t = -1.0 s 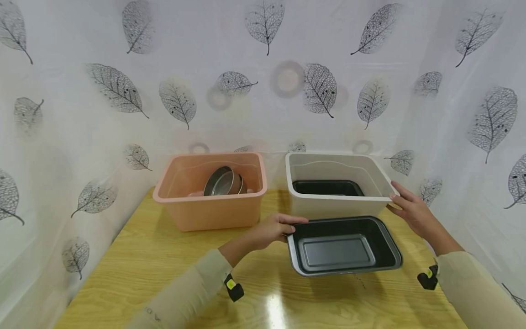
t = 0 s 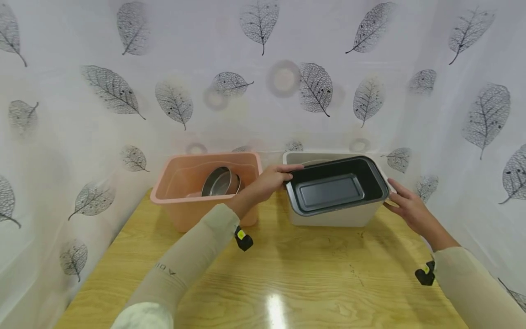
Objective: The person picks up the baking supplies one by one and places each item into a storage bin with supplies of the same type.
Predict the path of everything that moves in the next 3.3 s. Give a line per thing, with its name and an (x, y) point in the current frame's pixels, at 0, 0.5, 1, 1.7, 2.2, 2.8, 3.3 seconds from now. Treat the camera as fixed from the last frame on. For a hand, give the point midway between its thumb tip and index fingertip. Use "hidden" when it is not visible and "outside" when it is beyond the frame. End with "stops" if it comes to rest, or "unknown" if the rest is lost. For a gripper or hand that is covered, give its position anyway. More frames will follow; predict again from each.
black rectangular loaf pan: (336, 186) (335, 171) (336, 165) (332, 172) (332, 179) (331, 182) (326, 187)
left hand: (299, 171) (300, 157) (302, 151) (304, 157) (309, 161) (309, 162) (313, 159)

